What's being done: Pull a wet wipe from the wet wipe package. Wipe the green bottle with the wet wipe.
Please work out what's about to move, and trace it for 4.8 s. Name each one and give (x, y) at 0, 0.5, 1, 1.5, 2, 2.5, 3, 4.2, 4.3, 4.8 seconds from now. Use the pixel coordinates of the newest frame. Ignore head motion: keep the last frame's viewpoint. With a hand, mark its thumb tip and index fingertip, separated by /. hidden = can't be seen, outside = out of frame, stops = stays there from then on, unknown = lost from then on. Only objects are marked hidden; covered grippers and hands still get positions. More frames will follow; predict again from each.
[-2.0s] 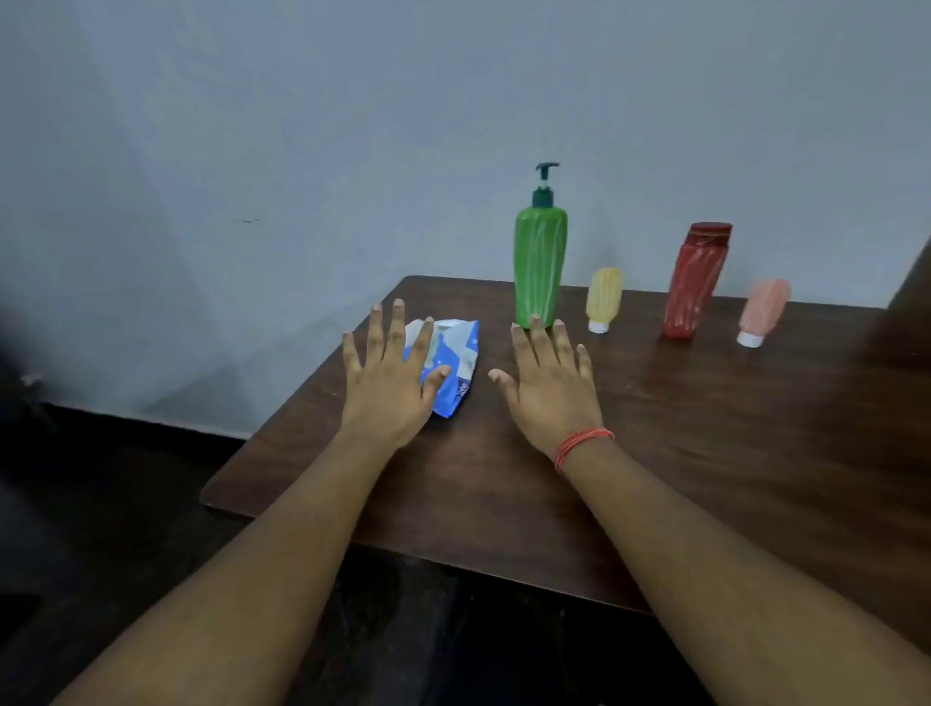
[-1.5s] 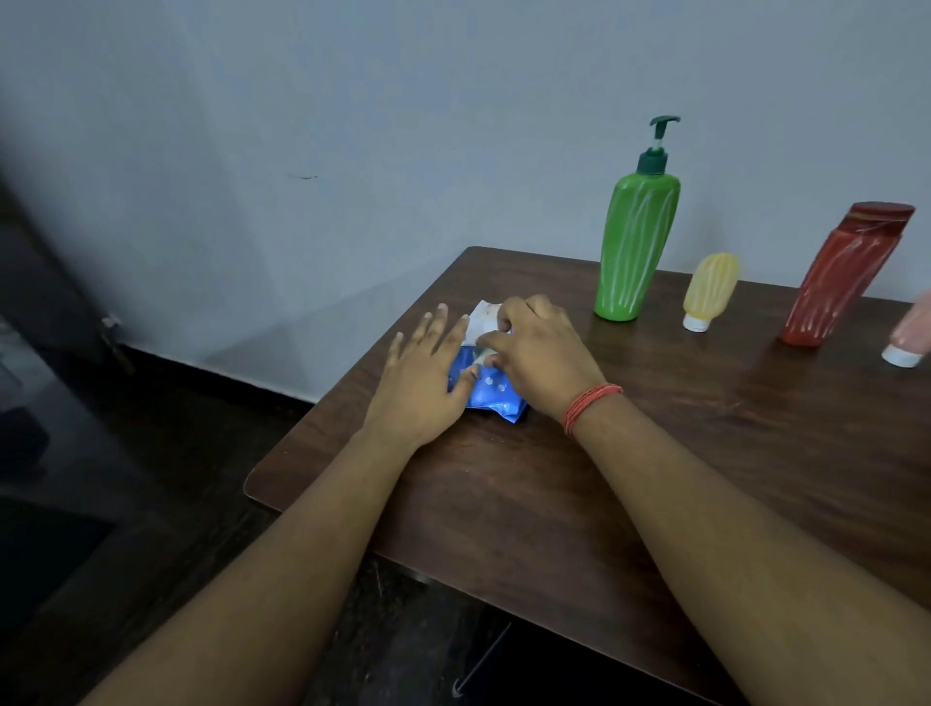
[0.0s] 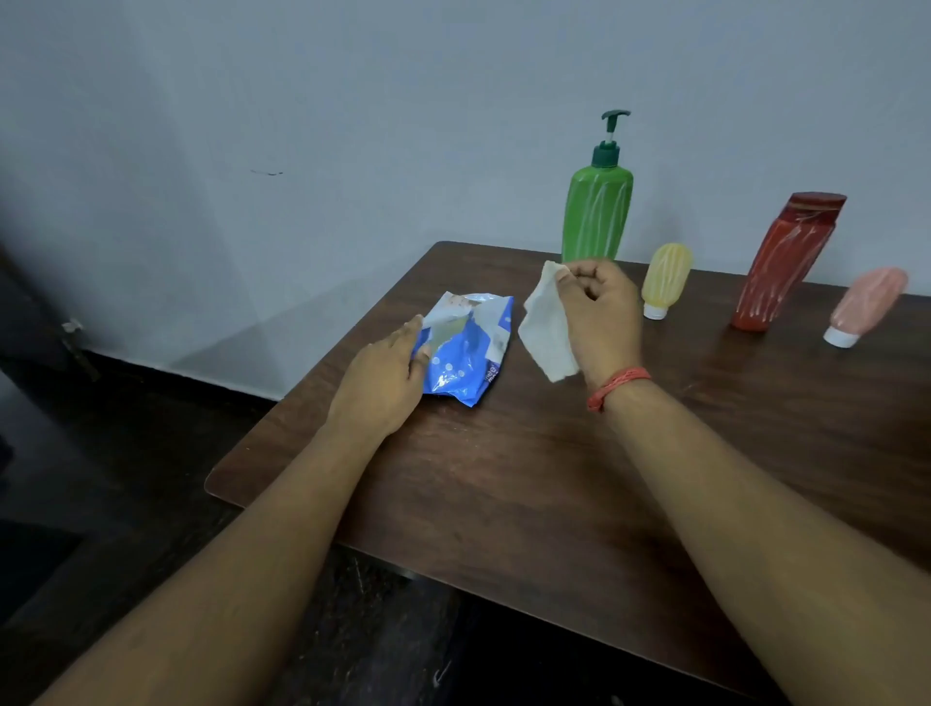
white wet wipe: (547, 323) (653, 347) (701, 354) (682, 360) (678, 349) (674, 352) (684, 356) (704, 350) stops
green pump bottle: (596, 218) (596, 218) (596, 218) (596, 218) (596, 218) (596, 218) (596, 218) (578, 227) (577, 227) (605, 245)
left hand: (424, 348)/(414, 314) (605, 343)/(579, 292) (686, 344)/(665, 320) (649, 331)/(634, 299) (650, 343)/(664, 297) (649, 330)/(665, 298) (648, 311)/(661, 314) (586, 292)/(552, 264) (588, 290)/(560, 263) (636, 307)/(617, 283)
right hand: (564, 270)/(562, 278) (674, 305)/(668, 307) (708, 348)/(721, 318) (725, 325)/(723, 313) (704, 349)/(711, 304) (705, 345)/(701, 319) (708, 327)/(702, 339) (714, 338)/(709, 327) stops

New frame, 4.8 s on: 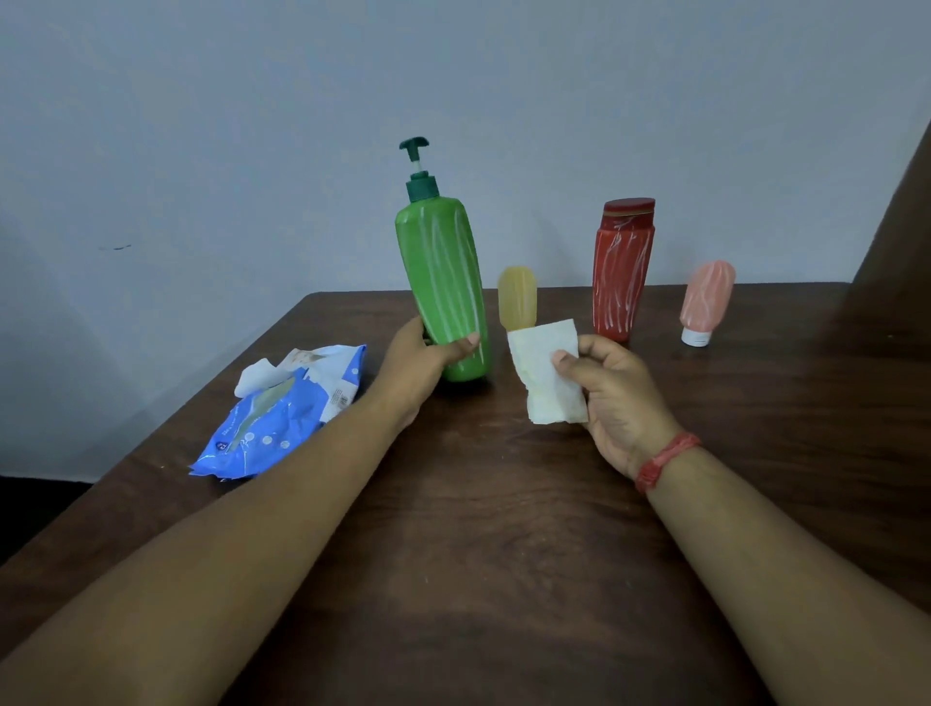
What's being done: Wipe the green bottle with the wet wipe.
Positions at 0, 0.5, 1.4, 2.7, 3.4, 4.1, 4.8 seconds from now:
white wet wipe: (547, 373) (534, 369) (493, 388) (494, 390) (495, 377) (497, 385) (488, 399)
green pump bottle: (442, 277) (469, 326) (468, 326) (471, 328) (476, 327) (477, 326) (469, 326)
left hand: (478, 337)/(460, 314) (484, 390)/(471, 356) (479, 389)/(473, 360) (481, 382)/(477, 361) (481, 385)/(479, 361) stops
right hand: (554, 356)/(550, 345) (549, 354)/(543, 332) (498, 393)/(487, 377) (500, 395)/(497, 379) (499, 393)/(499, 369) (506, 390)/(502, 385) (493, 408)/(490, 400)

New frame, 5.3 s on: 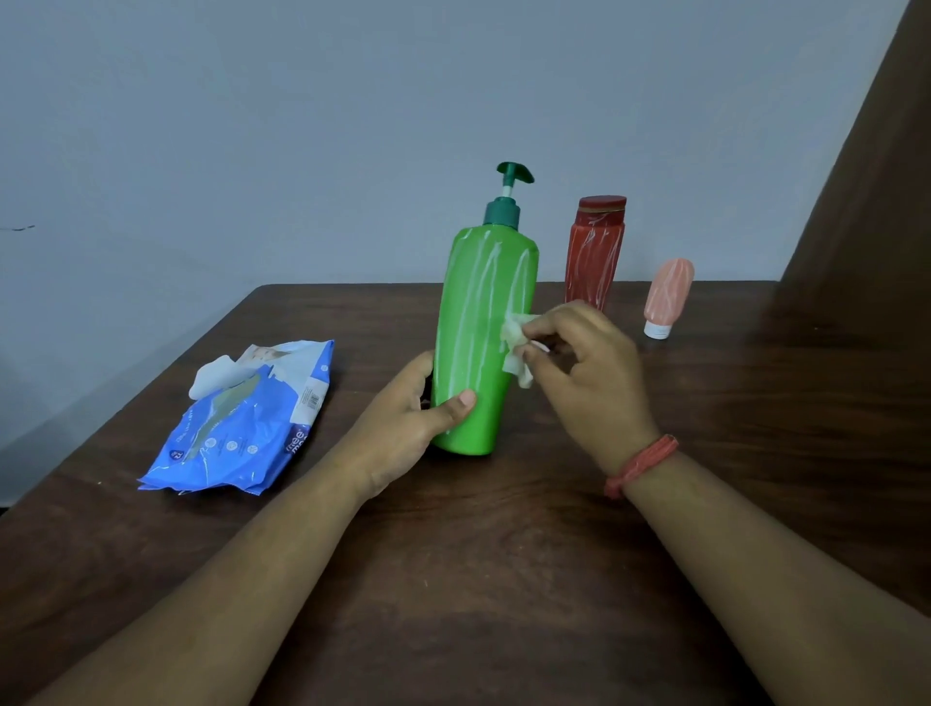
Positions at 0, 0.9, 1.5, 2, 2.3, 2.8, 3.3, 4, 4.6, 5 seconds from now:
white wet wipe: (518, 344) (560, 282) (550, 285) (535, 291) (533, 267) (541, 263) (511, 306) (503, 303) (482, 329) (479, 351)
green pump bottle: (484, 325) (508, 331) (512, 334) (518, 335) (526, 339) (521, 338) (514, 336) (512, 335) (515, 336) (494, 329)
left hand: (472, 393)/(471, 354) (484, 412)/(481, 359) (491, 411)/(482, 358) (501, 414)/(491, 358) (507, 418)/(497, 361) (503, 414)/(495, 361) (495, 413)/(484, 353) (496, 413)/(485, 358) (500, 412)/(488, 358) (485, 405)/(474, 361)
right hand: (525, 350)/(524, 344) (576, 296)/(571, 284) (566, 300)/(561, 288) (563, 299)/(559, 287) (565, 280)/(555, 262) (572, 283)/(563, 259) (543, 321)/(528, 301) (531, 319)/(521, 303) (527, 341)/(501, 313) (502, 368)/(493, 349)

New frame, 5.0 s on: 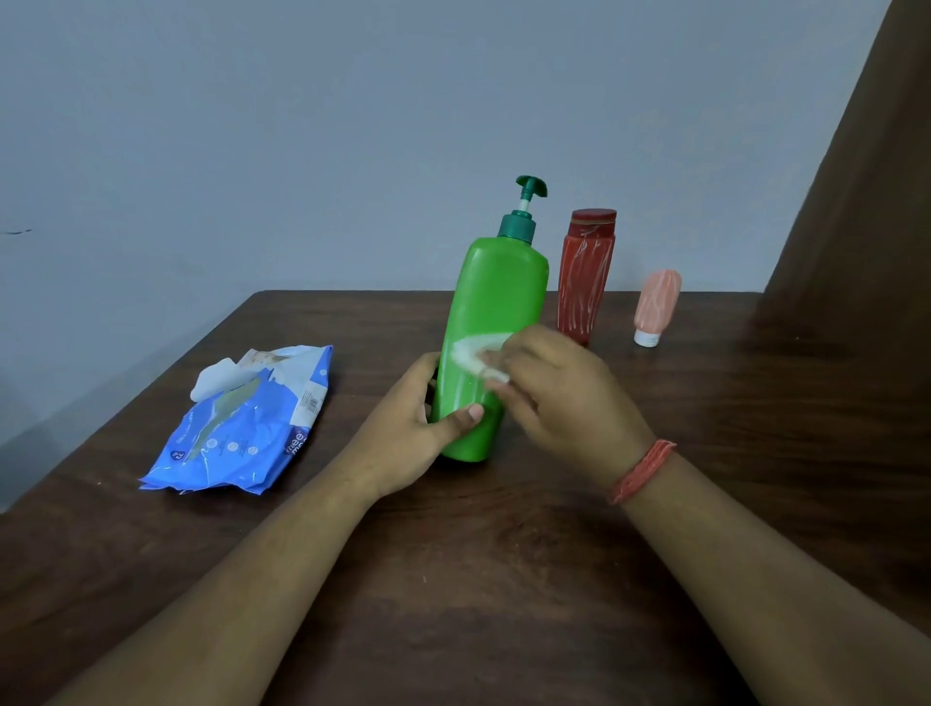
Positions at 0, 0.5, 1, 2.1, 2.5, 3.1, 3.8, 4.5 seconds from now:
white wet wipe: (477, 354) (467, 382) (470, 387) (474, 404) (487, 400) (433, 402) (424, 428) (464, 363)
green pump bottle: (492, 333) (481, 331) (471, 330) (449, 326) (460, 333) (455, 334) (461, 338) (493, 360)
left hand: (483, 406)/(471, 364) (478, 402)/(468, 362) (476, 394)/(460, 360) (462, 385)/(450, 361) (430, 363)/(444, 375) (411, 354)/(432, 361) (420, 359)/(438, 366) (459, 372)/(463, 375)
right hand: (499, 371)/(490, 352) (488, 390)/(488, 388) (483, 399)/(485, 396) (477, 408)/(478, 403) (487, 396)/(489, 395) (446, 408)/(446, 406) (435, 429)/(435, 428) (480, 366)/(481, 362)

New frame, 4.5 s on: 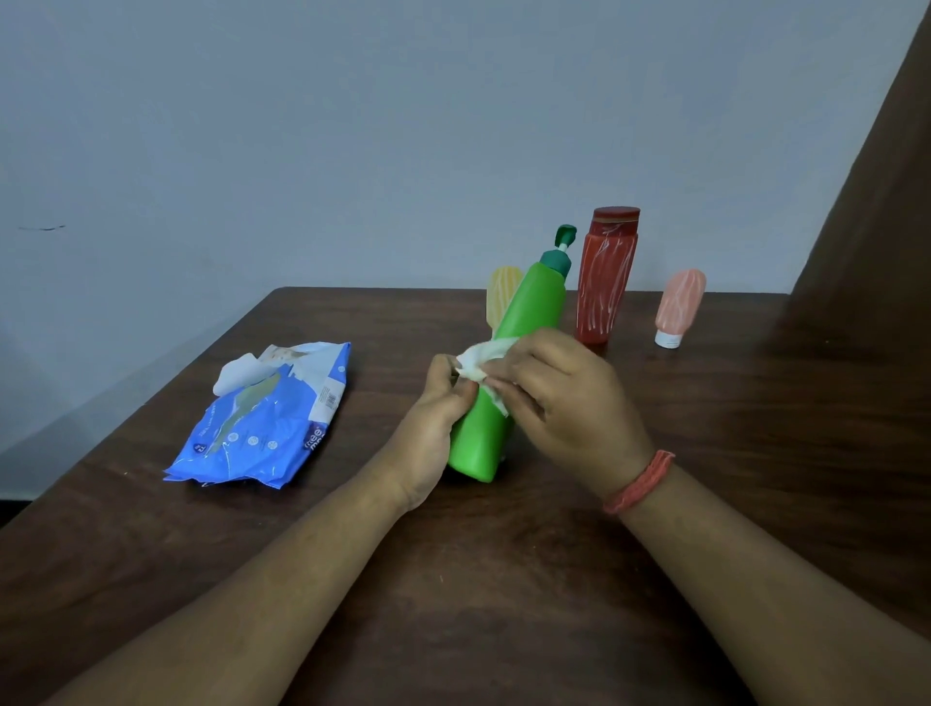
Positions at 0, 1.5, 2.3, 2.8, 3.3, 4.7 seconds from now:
white wet wipe: (483, 362) (444, 419) (567, 302) (590, 297) (486, 366) (532, 325)
green pump bottle: (512, 360) (485, 340) (526, 381) (533, 381) (476, 334) (499, 345)
left hand: (478, 372)/(481, 375) (452, 363)/(457, 374) (489, 376)/(490, 398) (493, 383)/(492, 398) (433, 349)/(466, 354) (497, 366)/(499, 340)
right hand: (499, 365)/(500, 362) (455, 420)/(459, 417) (583, 305)/(576, 295) (604, 295)/(598, 283) (498, 384)/(489, 379) (547, 326)/(543, 317)

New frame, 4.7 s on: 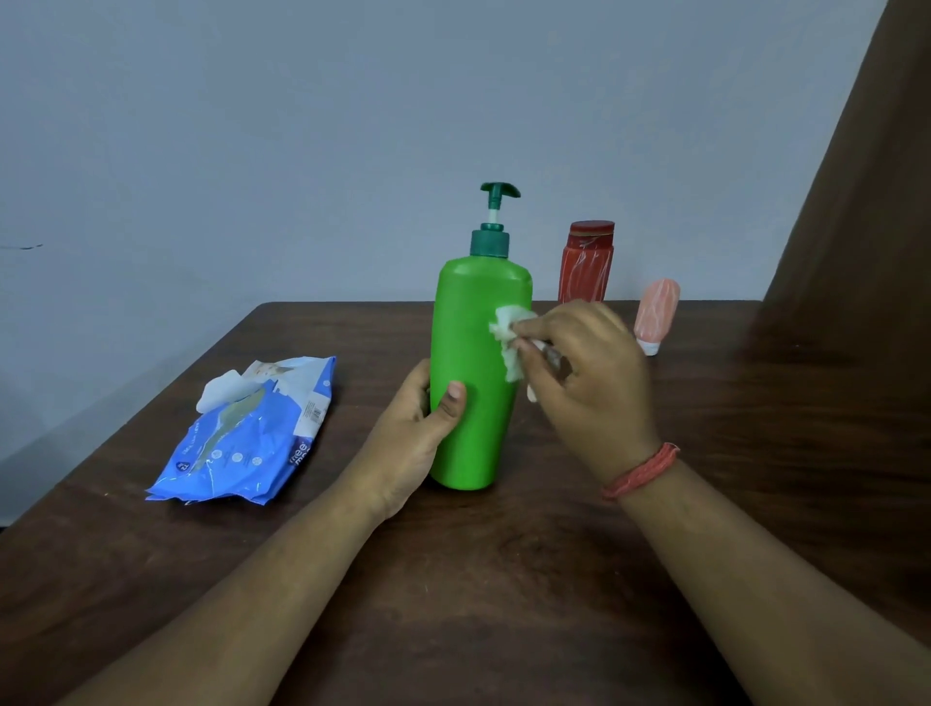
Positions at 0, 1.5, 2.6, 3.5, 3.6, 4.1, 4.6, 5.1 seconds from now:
white wet wipe: (511, 336) (580, 304) (567, 252) (541, 259) (573, 235) (536, 265) (560, 293) (485, 365)
green pump bottle: (479, 357) (512, 364) (541, 373) (514, 362) (525, 363) (518, 367) (500, 362) (451, 353)
left hand: (477, 377)/(480, 351) (503, 393)/(501, 357) (523, 408)/(521, 367) (514, 401)/(500, 377) (521, 406)/(505, 384) (517, 410)/(497, 387) (498, 396)/(492, 355) (458, 373)/(454, 350)
right hand: (525, 337)/(521, 328) (585, 268)/(577, 265) (577, 275)/(571, 252) (564, 276)/(554, 267) (590, 255)/(581, 243) (570, 283)/(548, 262) (574, 291)/(562, 282) (491, 379)/(487, 370)

